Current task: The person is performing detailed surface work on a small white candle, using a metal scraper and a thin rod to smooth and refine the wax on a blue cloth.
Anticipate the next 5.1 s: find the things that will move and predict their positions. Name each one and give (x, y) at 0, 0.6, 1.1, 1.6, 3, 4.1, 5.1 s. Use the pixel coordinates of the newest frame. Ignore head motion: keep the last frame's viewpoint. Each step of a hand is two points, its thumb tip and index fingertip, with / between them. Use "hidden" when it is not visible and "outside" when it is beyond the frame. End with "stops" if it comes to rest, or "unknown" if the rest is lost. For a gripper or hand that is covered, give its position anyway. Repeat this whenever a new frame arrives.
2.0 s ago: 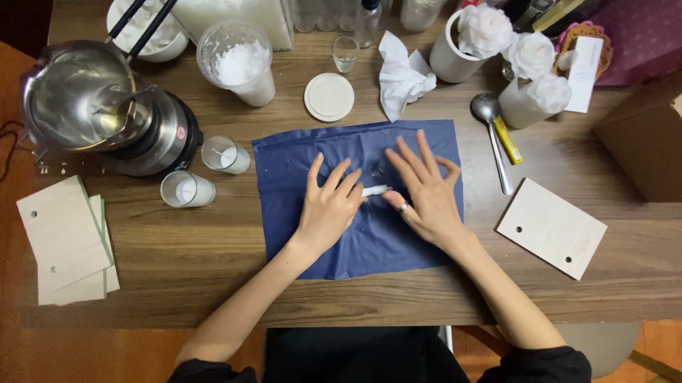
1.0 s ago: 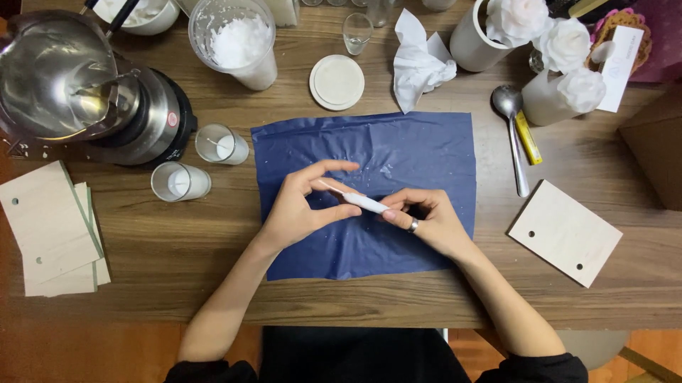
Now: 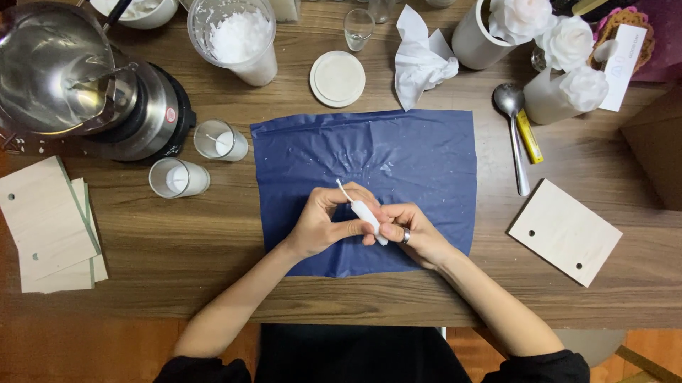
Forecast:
small white candle with wick: (369, 220) (368, 231) (367, 223) (369, 214) (385, 200) (378, 198) (378, 203)
left hand: (379, 228)/(379, 216) (369, 233)/(376, 221) (365, 221)/(377, 210) (367, 214)/(376, 190) (366, 194)/(372, 180) (370, 195)/(371, 179) (383, 213)/(379, 182)
right hand: (376, 225)/(370, 231) (373, 233)/(365, 241) (379, 230)/(365, 228) (383, 224)/(371, 222) (385, 207)/(390, 194) (388, 208)/(392, 195) (383, 210)/(384, 197)

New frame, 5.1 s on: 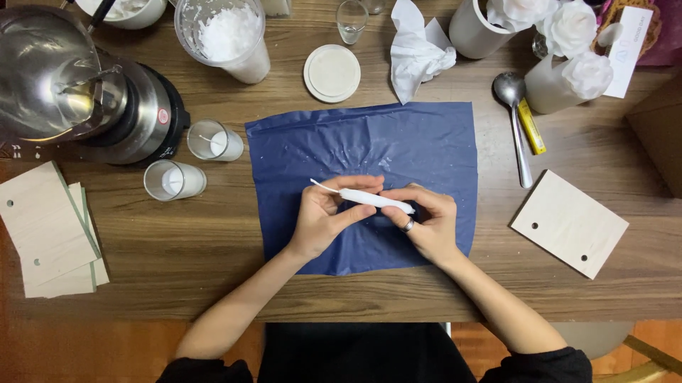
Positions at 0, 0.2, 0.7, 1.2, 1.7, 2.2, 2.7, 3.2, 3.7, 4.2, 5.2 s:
small white candle with wick: (376, 201) (376, 201) (374, 203) (375, 208) (374, 212) (370, 218) (375, 213) (378, 208) (364, 200) (365, 202) (355, 201)
left hand: (380, 211)/(376, 179) (382, 208)/(380, 186) (375, 205)/(378, 186) (373, 213)/(380, 193) (377, 228)/(381, 206) (379, 236)/(383, 212) (372, 226)/(377, 204) (377, 210)/(379, 193) (378, 207)/(376, 190) (379, 208)/(379, 193) (374, 209)/(377, 196)
right hand: (381, 208)/(382, 195) (381, 207)/(382, 195) (381, 209)/(383, 198) (383, 213)/(387, 202) (381, 212)/(382, 202) (378, 213)/(379, 204) (380, 213)/(380, 203) (385, 212)/(388, 200) (384, 209)/(386, 195) (389, 210)/(392, 192) (384, 224)/(394, 196)

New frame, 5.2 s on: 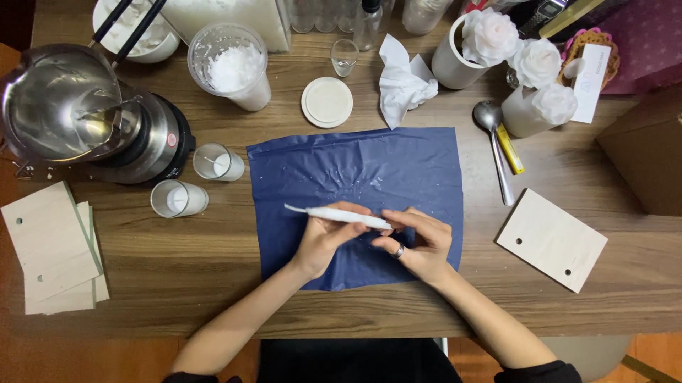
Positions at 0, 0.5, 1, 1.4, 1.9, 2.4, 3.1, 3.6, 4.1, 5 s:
small white candle with wick: (348, 217) (332, 208) (326, 194) (265, 173) (224, 178) (220, 194) (229, 231) (232, 224) (217, 215) (218, 213)
long thin metal scraper rod: (109, 109) (109, 109) (109, 109) (109, 109) (109, 109) (109, 109) (109, 109) (109, 109) (83, 47) (73, 53)
left hand: (366, 224)/(369, 213) (329, 208)/(336, 224) (312, 210)/(341, 218) (264, 196)/(265, 178) (214, 192)/(243, 177) (214, 200)/(238, 192) (221, 240)/(241, 211) (235, 229)/(239, 208) (222, 222)/(224, 195) (224, 214)/(223, 193)
right hand: (375, 238)/(384, 212) (358, 243)/(367, 217) (318, 201)/(321, 187) (266, 175)/(274, 154) (165, 124)/(147, 79) (57, 63)/(67, 52) (49, 65)/(77, 28) (52, 101)/(102, 72) (72, 36)/(66, 28) (32, 2)/(58, 45)

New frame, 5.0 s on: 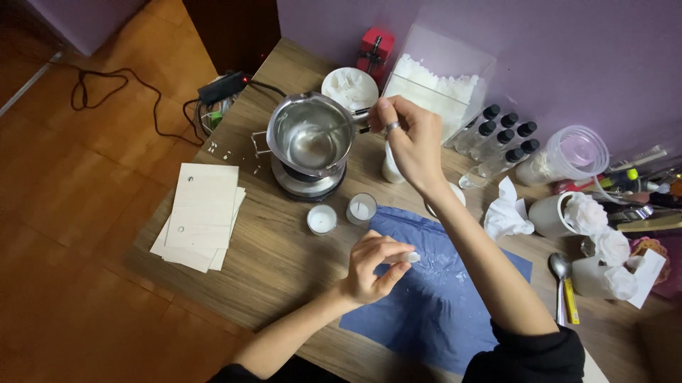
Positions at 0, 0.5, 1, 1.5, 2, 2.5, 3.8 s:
small white candle with wick: (405, 257) (385, 233) (391, 244) (400, 261) (403, 274) stops
long thin metal scraper rod: (362, 119) (391, 125) (500, 201) (510, 244) (519, 264) (523, 277) (512, 348)
left hand: (410, 260)/(416, 246) (389, 236)/(390, 225) (390, 246)/(399, 238) (399, 269)/(406, 254) (403, 273)/(405, 264) (404, 280)/(407, 267) (406, 283)/(408, 266)
right hand: (383, 97)/(370, 117) (439, 107)/(418, 117) (598, 175)/(572, 189) (634, 218)/(591, 233) (644, 238)/(592, 260) (646, 280)/(597, 283) outside

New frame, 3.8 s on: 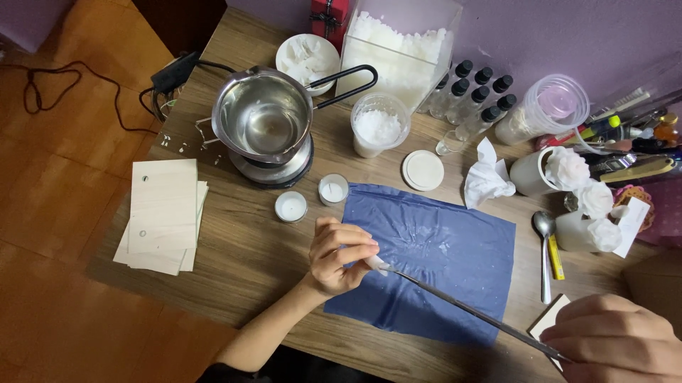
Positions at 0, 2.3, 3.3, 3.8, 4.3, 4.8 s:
small white candle with wick: (374, 263) (373, 259) (352, 229) (347, 222) (350, 226) (358, 229)
long thin metal scraper rod: (490, 320) hidden (345, 111) (457, 166) (470, 193) (476, 203)
left hand: (374, 268)/(376, 249) (374, 261)/(380, 247) (350, 225)/(357, 224) (344, 227)/(345, 219) (354, 230)/(345, 221) (365, 234)/(352, 226)
right hand: (565, 377)/(565, 368) (582, 213)/(556, 205) (409, 77)/(387, 94) (563, 121)/(536, 144) (576, 148)/(533, 172) (586, 168)/(544, 193)

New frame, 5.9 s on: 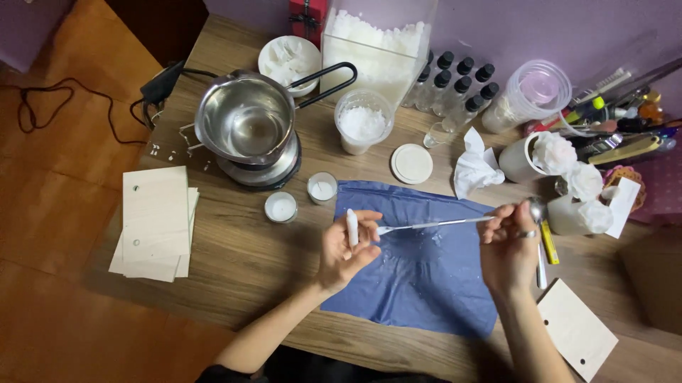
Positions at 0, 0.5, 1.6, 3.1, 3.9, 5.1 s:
small white candle with wick: (353, 228) (347, 244) (361, 237) (213, 97) (267, 142) (377, 280)
long thin metal scraper rod: (458, 221) (440, 238) (405, 260) (444, 273) (438, 270) (446, 283)
left hand: (381, 246)/(378, 218) (385, 240)/(381, 229) (384, 235)/(391, 234) (212, 108)/(208, 131) (302, 151)/(298, 134) (417, 282)/(414, 268)
right hand: (529, 202)/(503, 212) (508, 227)/(484, 234) (402, 260)/(384, 256) (443, 261)/(422, 256) (433, 262)/(412, 257) (442, 287)/(421, 278)

